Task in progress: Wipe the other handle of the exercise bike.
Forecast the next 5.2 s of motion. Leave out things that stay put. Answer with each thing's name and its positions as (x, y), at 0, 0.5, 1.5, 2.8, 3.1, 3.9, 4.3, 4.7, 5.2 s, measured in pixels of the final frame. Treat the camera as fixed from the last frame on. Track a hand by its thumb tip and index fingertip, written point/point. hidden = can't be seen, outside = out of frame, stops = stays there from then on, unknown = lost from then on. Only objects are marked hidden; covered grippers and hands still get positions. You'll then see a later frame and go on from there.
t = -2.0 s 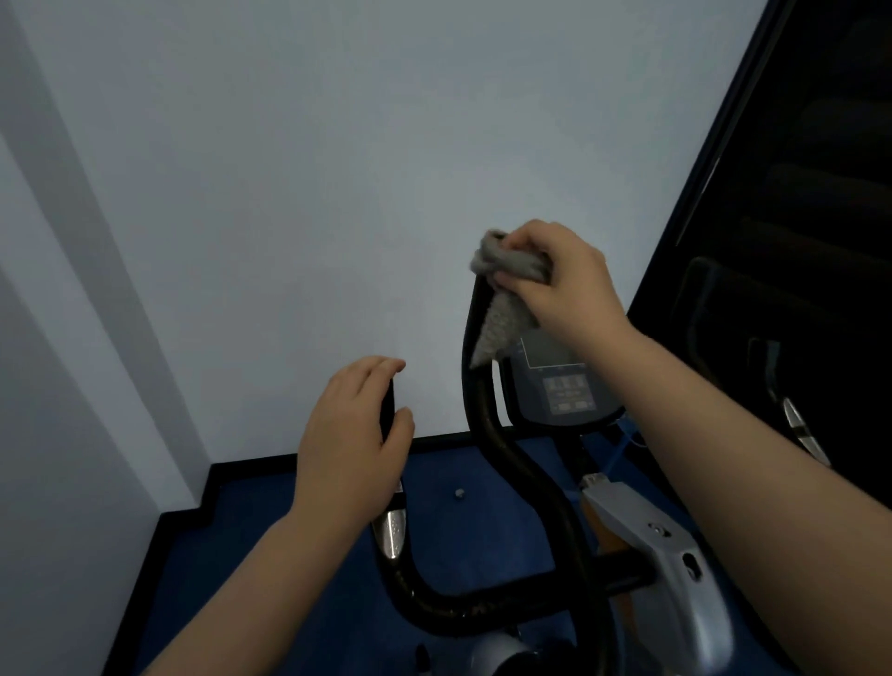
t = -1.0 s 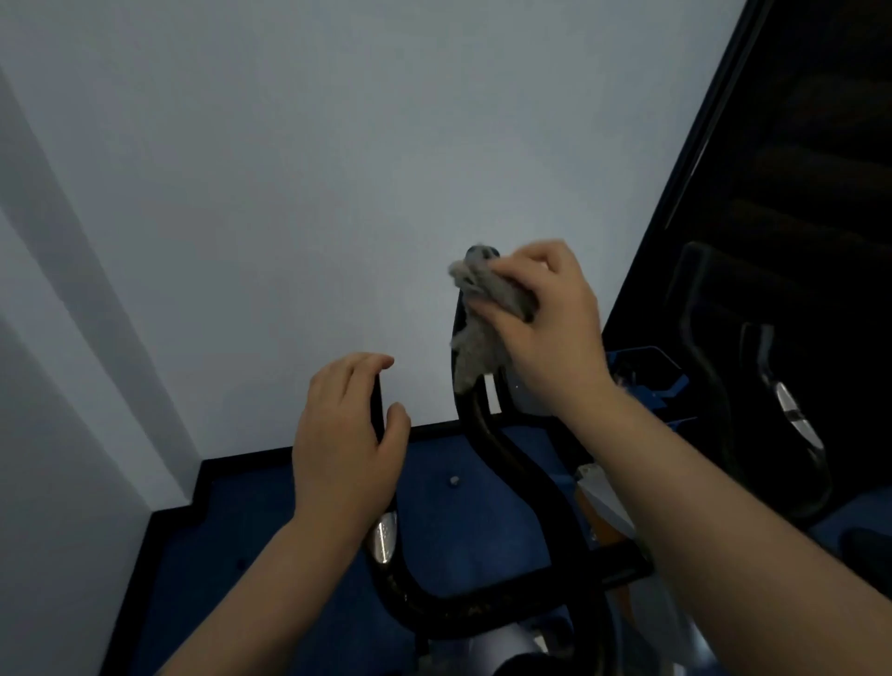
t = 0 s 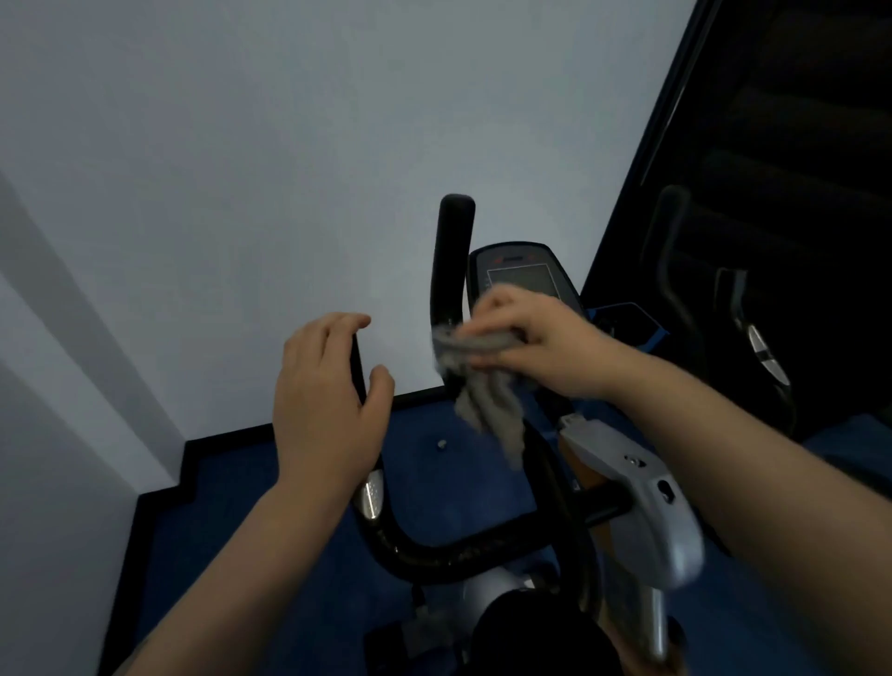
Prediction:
gray cleaning cloth: (482, 379) (546, 488) (590, 485) (504, 443) (528, 512) (481, 524) (415, 550) (374, 528) (330, 394)
left hand: (375, 365)/(366, 318) (445, 429)/(435, 366) (548, 550)/(551, 502) (484, 565)/(489, 515) (393, 566)/(387, 511) (356, 536)/(360, 490) (346, 488)/(360, 445) (314, 366)/(338, 325) (305, 336)/(355, 318)
right hand: (468, 366)/(446, 345) (564, 496)/(537, 468) (584, 486)/(568, 462) (532, 463)/(494, 428) (545, 556)/(492, 544) (483, 588)/(475, 534) (403, 574)/(401, 498) (349, 524)/(370, 498) (336, 371)/(337, 342)

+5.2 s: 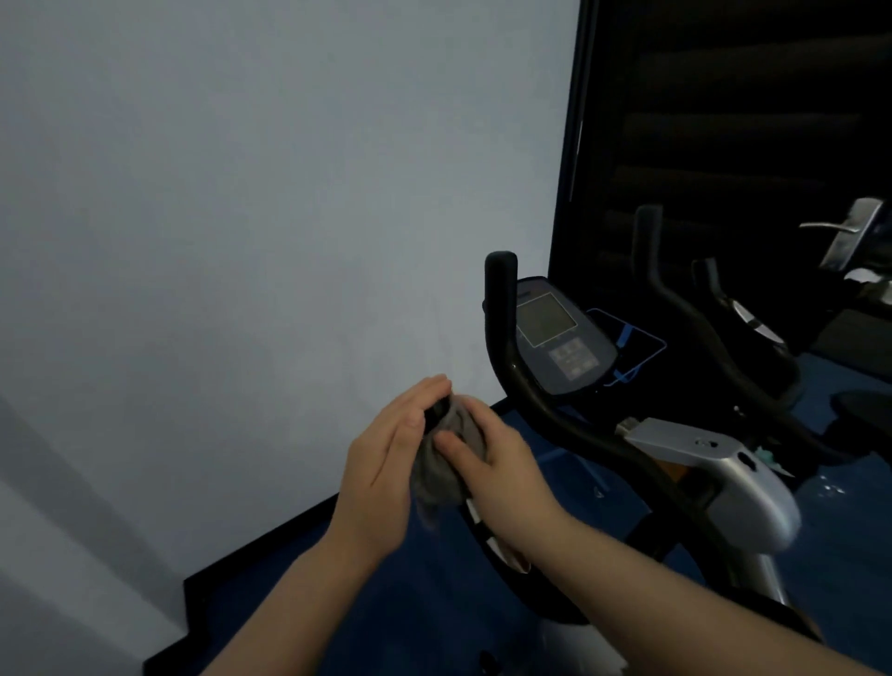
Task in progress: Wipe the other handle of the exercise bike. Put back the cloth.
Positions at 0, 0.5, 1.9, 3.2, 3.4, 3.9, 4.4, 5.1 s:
gray cleaning cloth: (442, 460) (431, 412) (515, 568) outside outside hidden hidden hidden
left hand: (416, 410)/(448, 381) (410, 424)/(409, 373) (472, 462)/(456, 400) outside/(531, 599) outside unknown
right hand: (441, 437)/(432, 409) (428, 415)/(411, 376) (511, 592)/(511, 542) outside/(562, 638) outside unknown

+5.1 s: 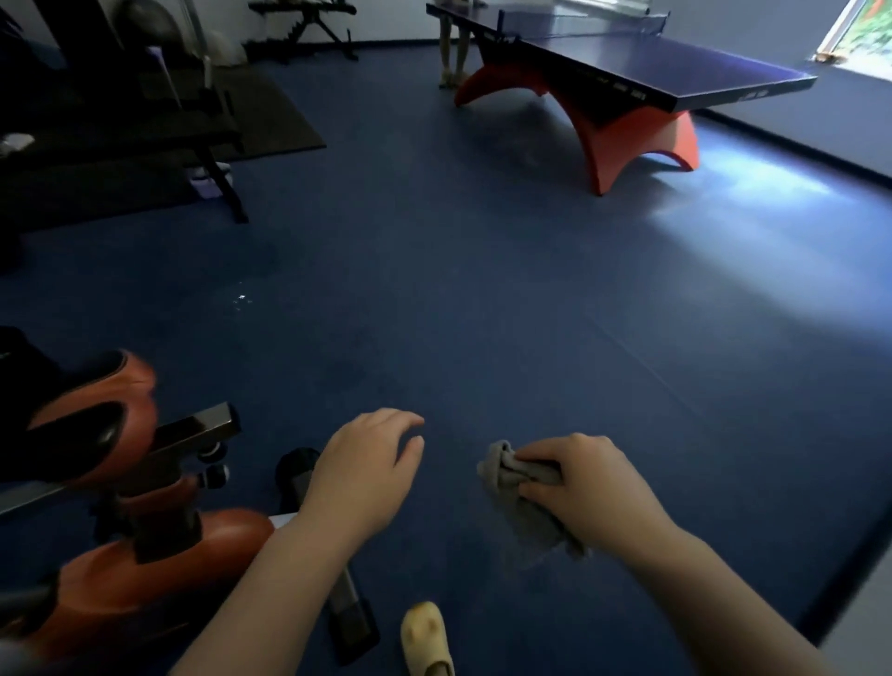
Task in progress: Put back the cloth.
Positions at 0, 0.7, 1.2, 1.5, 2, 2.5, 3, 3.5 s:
gray cleaning cloth: (525, 495) (457, 265) (350, 183) (254, 154) (107, 140) outside outside outside
left hand: (419, 430)/(425, 411) (376, 254)/(376, 251) (284, 216)/(278, 216) (197, 187)/(192, 189) (50, 160)/(42, 164) outside outside outside
right hand: (524, 483)/(512, 471) (457, 259)/(448, 259) (349, 179)/(339, 178) (251, 150)/(239, 148) (99, 135)/(83, 135) outside outside outside

